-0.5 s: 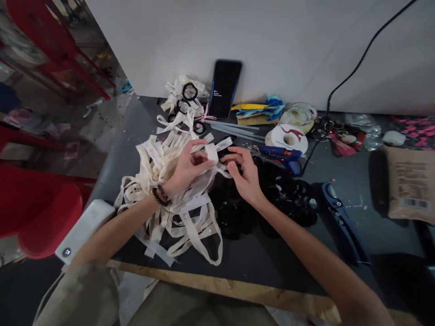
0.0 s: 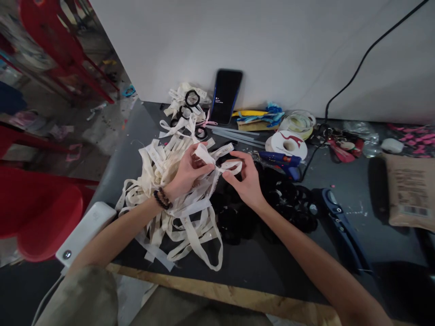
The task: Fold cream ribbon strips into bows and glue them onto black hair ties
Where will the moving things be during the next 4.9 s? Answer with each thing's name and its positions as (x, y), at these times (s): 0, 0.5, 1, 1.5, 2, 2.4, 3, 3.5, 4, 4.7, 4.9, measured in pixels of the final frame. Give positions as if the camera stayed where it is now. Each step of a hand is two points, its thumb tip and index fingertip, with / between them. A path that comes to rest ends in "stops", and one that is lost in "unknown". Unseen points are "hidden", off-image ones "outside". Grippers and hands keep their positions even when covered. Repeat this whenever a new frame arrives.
cream ribbon bow: (218, 167) (220, 168) (221, 168) (223, 169) (222, 167) (224, 167) (223, 171) (227, 167) (226, 167) (223, 165) (224, 163)
left hand: (215, 165)/(204, 145) (217, 166)/(211, 145) (218, 166)/(213, 150) (221, 171)/(216, 155) (222, 172)/(217, 158) (222, 170)/(218, 160) (220, 173)/(219, 161) (217, 165)/(216, 153) (216, 168)/(210, 152) (217, 165)/(211, 151) (212, 161)/(208, 146)
right hand: (223, 168)/(227, 155) (219, 169)/(228, 154) (223, 166)/(231, 153) (223, 166)/(230, 153) (218, 169)/(228, 150) (215, 172)/(227, 151) (212, 178)/(220, 151) (219, 169)/(228, 150) (221, 168)/(227, 152) (218, 169)/(224, 152) (240, 164)/(236, 145)

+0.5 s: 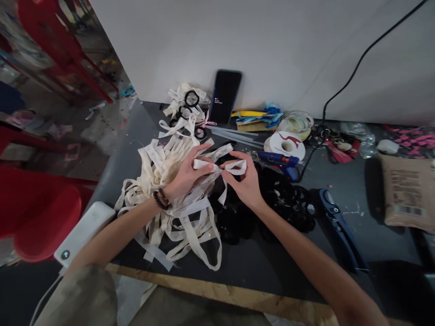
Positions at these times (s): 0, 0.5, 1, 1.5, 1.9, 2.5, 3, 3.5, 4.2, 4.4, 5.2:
cream ribbon bow: (220, 168) (221, 168) (222, 169) (222, 168) (223, 168) (222, 171) (227, 167) (226, 167) (222, 166) (223, 163) (219, 182)
left hand: (217, 166)/(211, 145) (218, 166)/(212, 150) (221, 171)/(215, 155) (221, 172)/(216, 158) (221, 170)/(218, 161) (220, 173)/(219, 161) (217, 165)/(215, 154) (216, 169)/(209, 152) (216, 165)/(210, 151) (211, 161)/(208, 146) (218, 168)/(212, 150)
right hand: (219, 170)/(227, 154) (222, 166)/(230, 154) (222, 166)/(229, 153) (218, 170)/(228, 150) (215, 172)/(226, 152) (212, 178)/(219, 151) (218, 169)/(228, 151) (220, 168)/(226, 153) (218, 170)/(223, 152) (239, 164)/(235, 145) (218, 173)/(219, 180)

